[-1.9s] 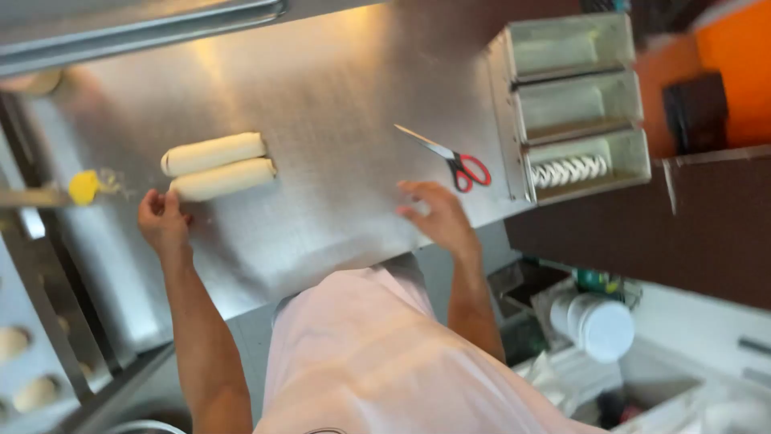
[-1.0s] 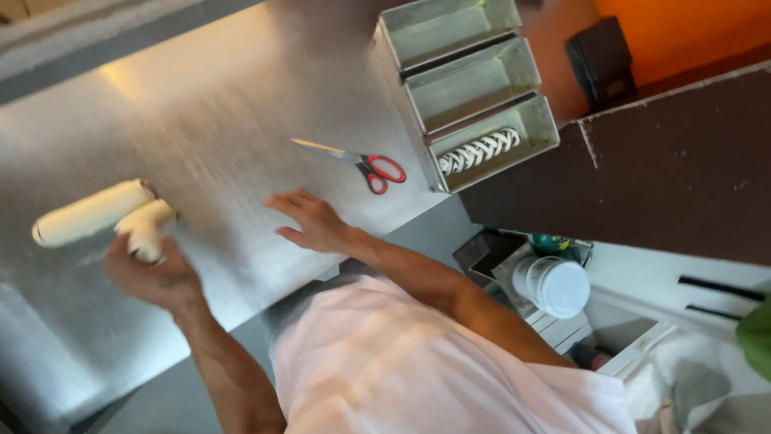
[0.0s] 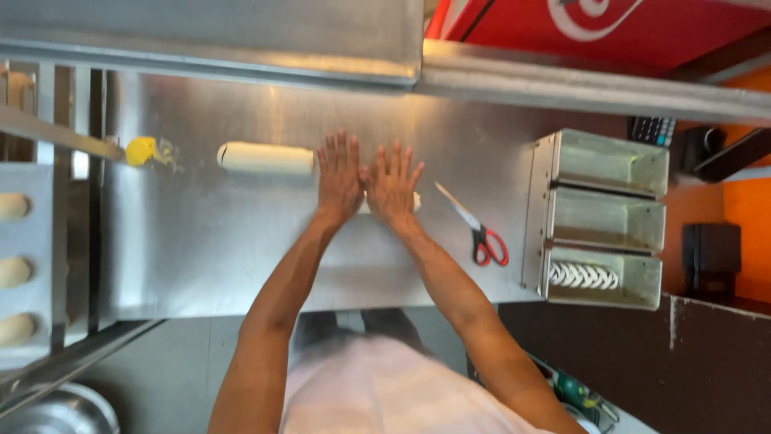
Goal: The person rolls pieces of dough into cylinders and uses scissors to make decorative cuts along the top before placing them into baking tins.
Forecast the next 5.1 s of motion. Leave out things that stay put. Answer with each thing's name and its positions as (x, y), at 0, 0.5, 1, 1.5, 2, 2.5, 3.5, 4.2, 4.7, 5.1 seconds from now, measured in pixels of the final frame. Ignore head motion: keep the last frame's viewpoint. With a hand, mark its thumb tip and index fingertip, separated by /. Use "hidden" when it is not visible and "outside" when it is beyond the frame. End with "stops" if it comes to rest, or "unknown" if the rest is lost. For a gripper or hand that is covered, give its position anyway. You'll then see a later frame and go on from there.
rolled dough log with dark swirl filling: (373, 201) (375, 244) (376, 243) (382, 245) (376, 247) (366, 245) (356, 241) (362, 245) (353, 244) (354, 242)
red-handled scissors: (476, 227) (476, 227) (476, 227) (476, 227) (472, 218) (408, 252) (338, 254) (361, 247) (355, 254) (350, 258)
left hand: (361, 167)/(356, 138) (360, 272)/(349, 229) (348, 268)/(358, 224) (353, 271)/(357, 219) (323, 278)/(301, 249) (319, 262)/(306, 234) (309, 246)/(303, 227) (316, 244)/(308, 242) (312, 263)/(308, 250) (313, 259)/(307, 255)
right hand: (362, 175)/(380, 147) (410, 264)/(425, 228) (399, 264)/(395, 225) (420, 246)/(424, 226) (476, 242)/(478, 233) (426, 290)/(430, 258) (356, 293)/(349, 257) (387, 271)/(376, 246) (377, 286)/(367, 254) (370, 294)/(358, 258)

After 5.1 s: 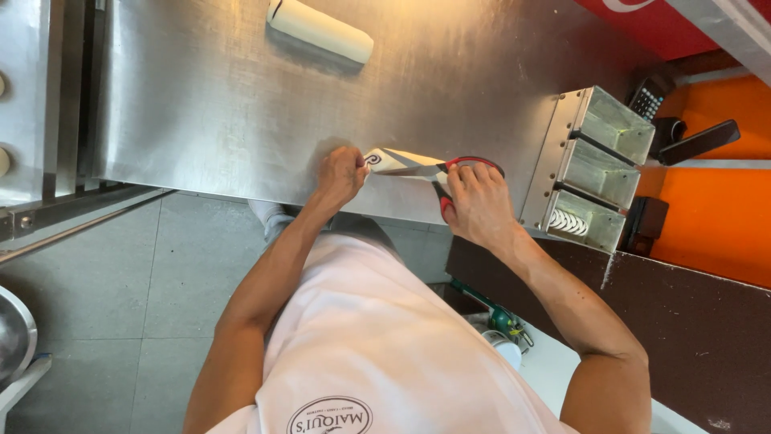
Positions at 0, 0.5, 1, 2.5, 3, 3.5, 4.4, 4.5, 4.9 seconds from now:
rolled dough log with dark swirl filling: (401, 164) (400, 164) (406, 165) (410, 169) (413, 166) (409, 165) (412, 166) (412, 166) (419, 167)
red-handled scissors: (436, 171) (428, 164) (466, 162) (483, 165) (483, 177) (469, 181) (488, 159) (494, 168) (480, 180)
left hand: (366, 173)/(362, 167) (368, 165)/(368, 142) (362, 149)/(362, 127) (381, 162)/(395, 153) (379, 186)/(378, 188) (370, 203)/(374, 189) (377, 152)/(386, 126) (375, 147)/(385, 124) (380, 184)/(393, 143)
right hand: (452, 208)/(453, 170) (450, 197)/(449, 163) (481, 199)/(486, 164) (500, 197)/(506, 167) (490, 211)/(500, 175) (474, 215)/(483, 180) (503, 189)/(509, 163) (504, 203)/(515, 172) (481, 213)/(490, 178)

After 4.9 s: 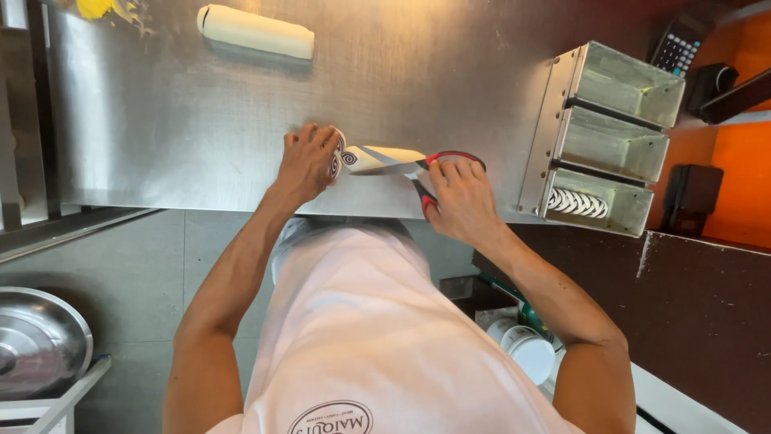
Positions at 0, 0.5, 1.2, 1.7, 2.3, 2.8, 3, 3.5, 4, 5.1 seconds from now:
rolled dough log with dark swirl filling: (377, 159) (361, 157) (361, 160) (374, 161) (374, 162) (363, 162) (363, 158) (365, 161) stops
red-handled scissors: (414, 168) (395, 165) (396, 168) (402, 156) (440, 168) (410, 175) (404, 171) (404, 168) (427, 147) (409, 152)
left hand: (330, 182)/(337, 138) (328, 175)/(328, 122) (325, 191)/(332, 145) (343, 167)/(359, 140) (346, 182)/(342, 182) (336, 190)/(337, 182) (339, 180)/(338, 173) (346, 183)/(346, 163) (348, 155)/(349, 129) (352, 161)/(364, 141)
right hand: (432, 204)/(432, 165) (416, 200)/(411, 161) (417, 202)/(412, 165) (428, 168)/(422, 158) (464, 199)/(463, 162) (434, 211)/(432, 174) (428, 207)/(424, 170) (426, 202)/(421, 166) (457, 161)/(451, 150) (439, 166)/(429, 152)

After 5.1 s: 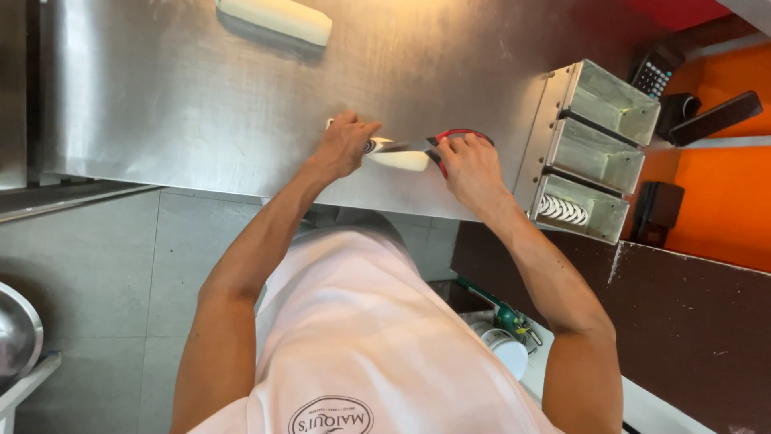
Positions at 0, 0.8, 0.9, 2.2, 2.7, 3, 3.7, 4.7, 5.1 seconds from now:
red-handled scissors: (424, 145) (459, 169) (458, 171) (472, 165) (445, 166) (436, 156) (482, 160) (456, 169) (439, 158)
left hand: (361, 152)/(376, 132) (365, 177)/(368, 175) (365, 181)/(367, 176) (365, 139)/(368, 117) (379, 161)/(384, 128) (371, 165)/(387, 134) (374, 164)/(394, 149) (369, 190)/(373, 179) (381, 175)/(385, 146)
right hand: (452, 160)/(444, 145) (478, 202)/(484, 167) (475, 203)/(482, 168) (486, 200)/(495, 166) (462, 201)/(467, 166) (454, 185)/(454, 155) (498, 196)/(507, 163) (474, 204)/(479, 169) (464, 182)/(461, 156)

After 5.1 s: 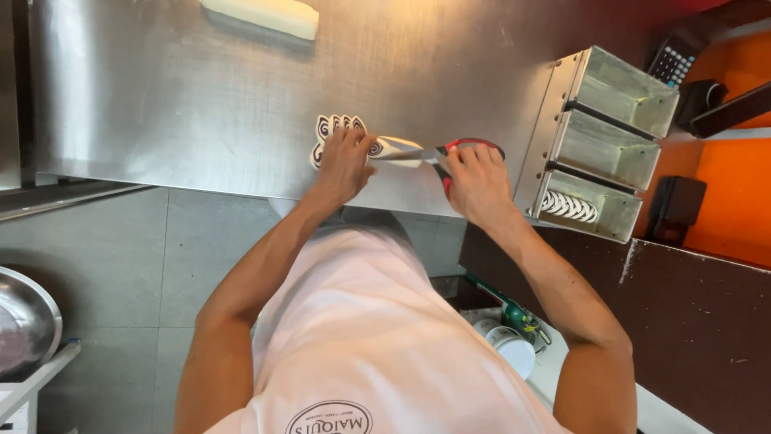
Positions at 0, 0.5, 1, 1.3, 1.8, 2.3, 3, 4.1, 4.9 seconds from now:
red-handled scissors: (429, 154) (484, 149) (451, 167) (438, 158) (484, 148) (463, 172) (449, 146) (449, 155) (481, 174)
left hand: (371, 172)/(374, 142) (360, 129)/(371, 105) (371, 148)/(376, 109) (372, 155)/(392, 125) (369, 164)/(380, 156) (377, 178)/(372, 174) (384, 151)/(390, 125) (381, 156)/(402, 133) (389, 179)/(383, 177)
right hand: (455, 179)/(452, 152) (497, 190)/(511, 155) (467, 202)/(473, 167) (459, 191)/(459, 157) (500, 187)/(510, 156) (479, 207)/(487, 172) (478, 161)/(473, 150) (472, 183)/(471, 155) (495, 212)/(508, 175)

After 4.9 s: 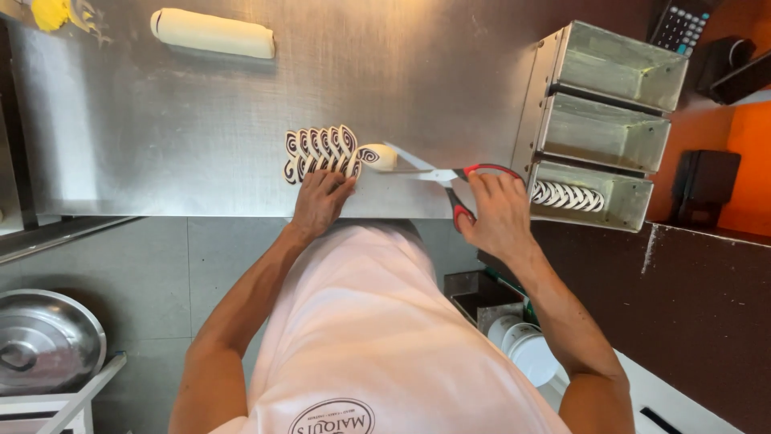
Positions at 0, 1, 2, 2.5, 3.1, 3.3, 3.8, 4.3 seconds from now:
red-handled scissors: (443, 176) (444, 145) (435, 175) (436, 145) (455, 179) (445, 174) (440, 154) (452, 142)
left hand: (356, 189)/(351, 187) (360, 150)/(365, 118) (371, 161)/(380, 139) (369, 163)/(375, 144) (357, 186)/(358, 186) (375, 177)/(382, 157) (378, 161)/(384, 146) (375, 152)/(373, 135)
right hand: (464, 214)/(469, 175) (469, 163)/(464, 149) (455, 211)/(457, 175) (462, 162)/(456, 151) (473, 216)/(480, 179) (462, 209)/(467, 173) (465, 173)/(458, 154) (451, 168)/(454, 154)

